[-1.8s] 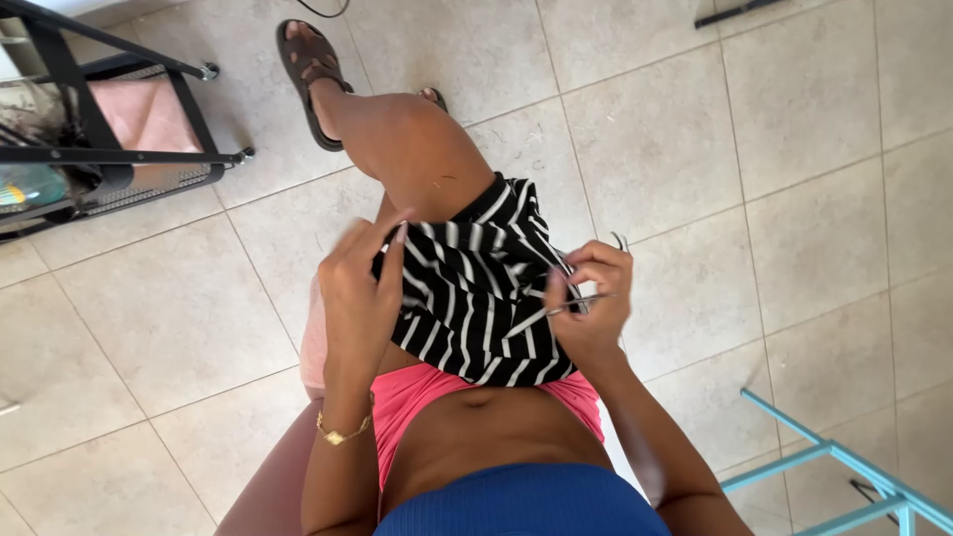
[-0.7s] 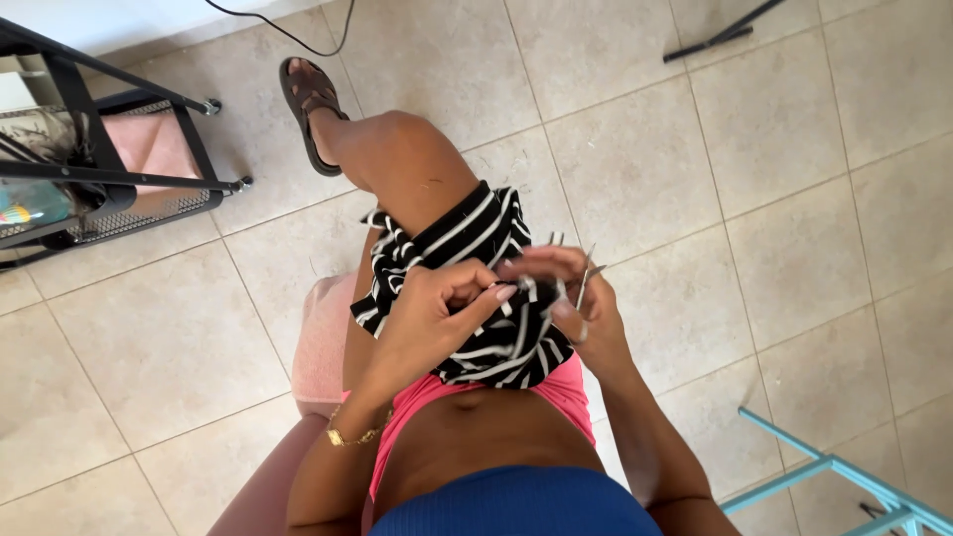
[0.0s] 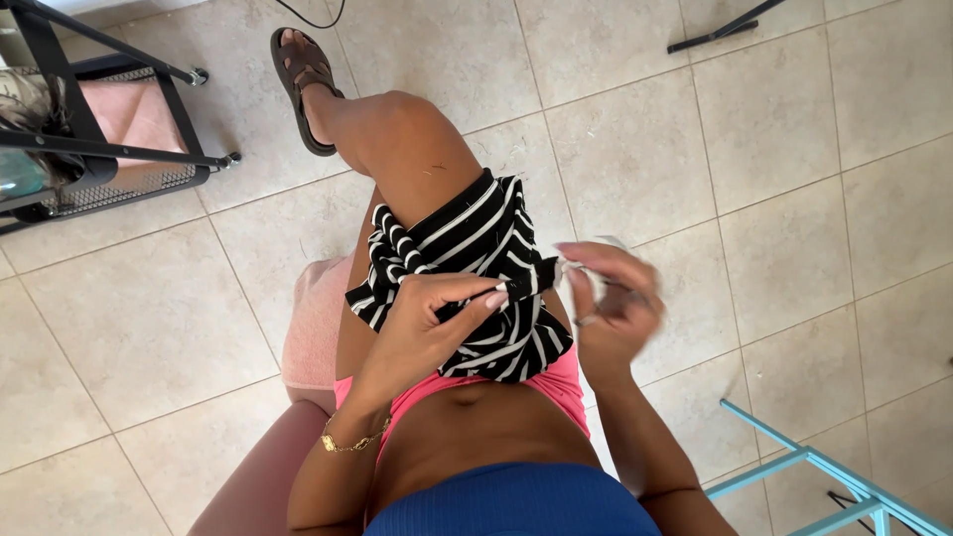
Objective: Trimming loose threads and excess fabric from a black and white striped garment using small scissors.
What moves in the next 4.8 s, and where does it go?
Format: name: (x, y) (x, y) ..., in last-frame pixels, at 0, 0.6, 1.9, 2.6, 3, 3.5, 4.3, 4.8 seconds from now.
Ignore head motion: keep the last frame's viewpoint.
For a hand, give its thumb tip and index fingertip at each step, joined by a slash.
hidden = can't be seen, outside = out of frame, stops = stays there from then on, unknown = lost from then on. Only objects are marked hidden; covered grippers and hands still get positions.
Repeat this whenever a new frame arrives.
black and white striped garment: (462, 275) (461, 275) (464, 281) (478, 292) (461, 305) (432, 318) (464, 290) (487, 347)
small metal scissors: (610, 302) (606, 319) (640, 270) (618, 242) (497, 471) (432, 522) (602, 283) (801, 322)
left hand: (494, 298)/(516, 297) (504, 297)/(520, 308) (484, 291)/(522, 287) (445, 270)/(459, 290) (357, 311)/(409, 274) (344, 299)/(339, 332) (566, 338)/(574, 338) (343, 328)/(366, 328)
right hand: (560, 267)/(585, 263) (566, 323)/(548, 298) (575, 246)/(604, 260) (574, 227)/(592, 218) (500, 474)/(459, 478) outside (559, 291)/(561, 274) (716, 320)/(746, 295)

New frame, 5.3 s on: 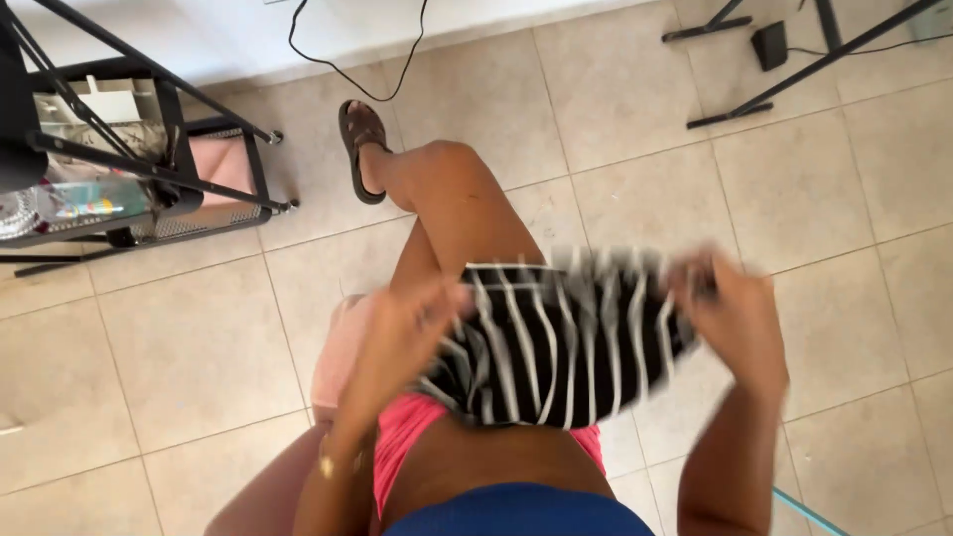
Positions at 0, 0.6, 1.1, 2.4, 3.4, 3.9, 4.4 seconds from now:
black and white striped garment: (551, 339) (501, 311) (512, 274) (472, 252) (473, 265) (473, 268) (476, 258)
small metal scissors: (700, 289) (520, 260) (672, 214) (512, 193) (489, 207) (501, 207) (550, 201)
left hand: (466, 299)/(469, 308) (445, 354)/(445, 364) (447, 241)/(457, 242) (445, 202)/(459, 201) (445, 211)/(463, 208) (443, 213)/(461, 208) (446, 213)/(449, 210)
right hand: (680, 291)/(699, 284) (496, 277)/(495, 268) (636, 200)/(650, 204) (466, 187)/(490, 195) (457, 195)/(477, 204) (465, 191)/(490, 206) (507, 193)/(527, 187)

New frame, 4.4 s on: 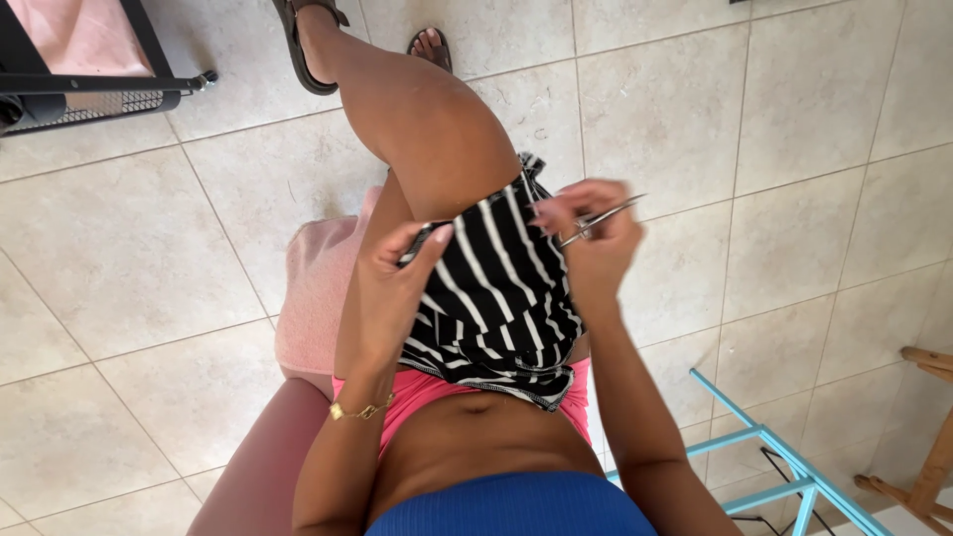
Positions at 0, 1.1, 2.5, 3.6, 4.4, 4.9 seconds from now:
small metal scissors: (596, 220) (516, 231) (581, 199) (545, 220) (516, 239) (635, 181)
left hand: (453, 229)/(456, 221) (446, 215)/(470, 205) (437, 235)/(460, 213) (455, 226)/(479, 208) stops
right hand: (537, 196)/(566, 194) (463, 210)/(492, 222) (539, 169)/(572, 195) (485, 200)/(520, 223) (473, 202)/(501, 230) (602, 155)/(630, 138)

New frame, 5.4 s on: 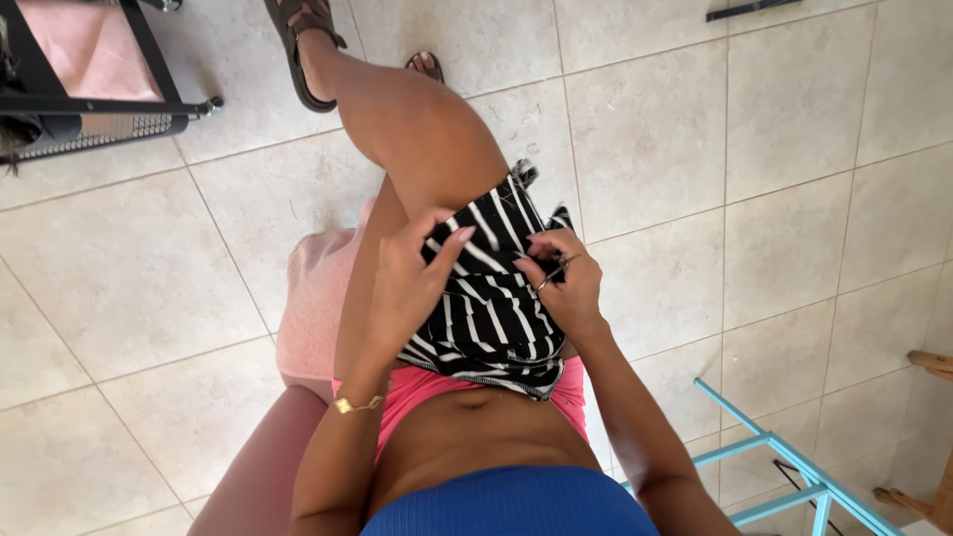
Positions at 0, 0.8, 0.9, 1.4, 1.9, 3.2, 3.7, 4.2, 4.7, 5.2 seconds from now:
small metal scissors: (554, 270) (511, 234) (534, 223) (530, 236) (499, 249) (522, 193) (689, 136) (587, 134) (732, 125) (557, 231)
left hand: (467, 228)/(466, 223) (460, 234)/(451, 235) (458, 235)/(449, 236) (452, 239)/(456, 232) (453, 246)/(462, 229) (427, 258)/(448, 231) (423, 256)/(444, 234) (418, 256)/(444, 250) (419, 255)/(443, 252) (498, 225)/(474, 210)
right hand: (515, 258)/(534, 245) (462, 216)/(475, 199) (483, 201)/(499, 197) (467, 217)/(488, 215) (450, 226)/(464, 231) (463, 185)/(478, 165) (663, 123)/(681, 108) (527, 136)/(542, 131) (700, 99)/(724, 93) (514, 217)/(541, 190)

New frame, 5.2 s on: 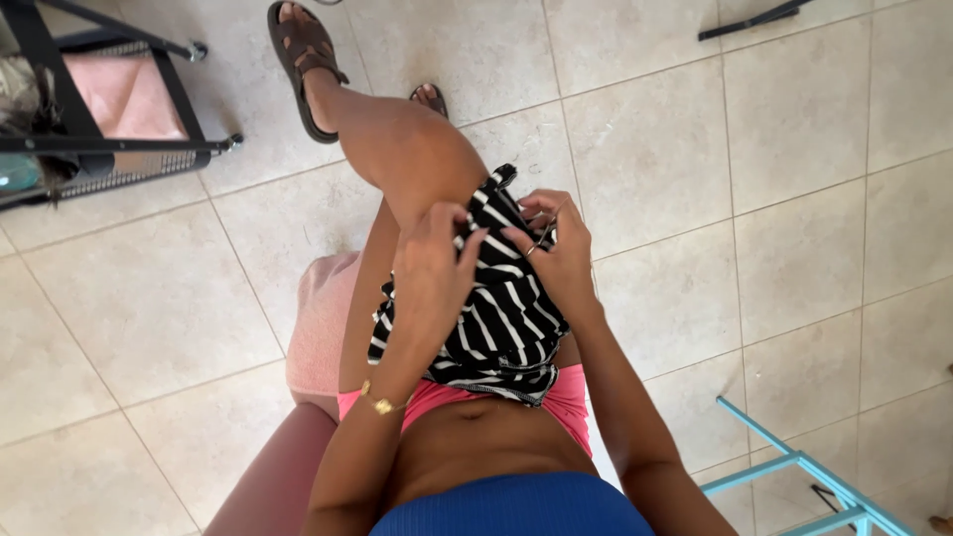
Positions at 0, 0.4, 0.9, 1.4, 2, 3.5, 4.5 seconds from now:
black and white striped garment: (494, 301) (478, 312) (470, 309) (465, 312) (485, 299) (492, 301) (482, 313)
small metal scissors: (542, 237) (500, 248) (493, 239) (490, 250) (574, 183) (594, 158) (579, 217)
left hand: (484, 233)/(459, 220) (450, 247)/(464, 238) (440, 248)/(462, 229) (438, 249)/(460, 228) (455, 236)/(458, 208) (441, 210)/(452, 196) (435, 209)/(468, 217)
right hand: (501, 226)/(524, 199) (445, 245)/(456, 219) (440, 223)/(450, 218) (437, 235)/(450, 240) (542, 166)/(555, 146) (576, 138)/(590, 130) (530, 209)/(537, 181)

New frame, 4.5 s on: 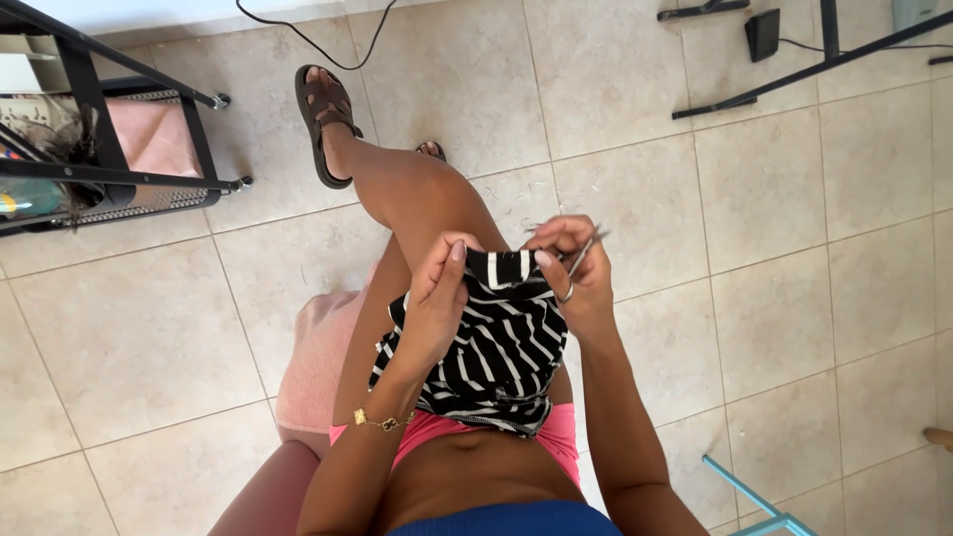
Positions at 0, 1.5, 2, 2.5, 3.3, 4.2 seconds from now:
black and white striped garment: (488, 342) (499, 377) (497, 375) (497, 375) (495, 375) (491, 395)
small metal scissors: (578, 259) (616, 346) (593, 343) (597, 337) (603, 317) (578, 335)
left hand: (451, 246)/(479, 255) (504, 333)/(542, 310) (498, 333)/(527, 304) (490, 332)/(525, 301) (520, 330)/(528, 317) (505, 308)/(539, 318)
right hand: (535, 251)/(541, 227) (524, 317)/(546, 319) (520, 311)/(546, 319) (542, 303)/(559, 324) (539, 307)/(564, 272) (534, 293)/(555, 303)

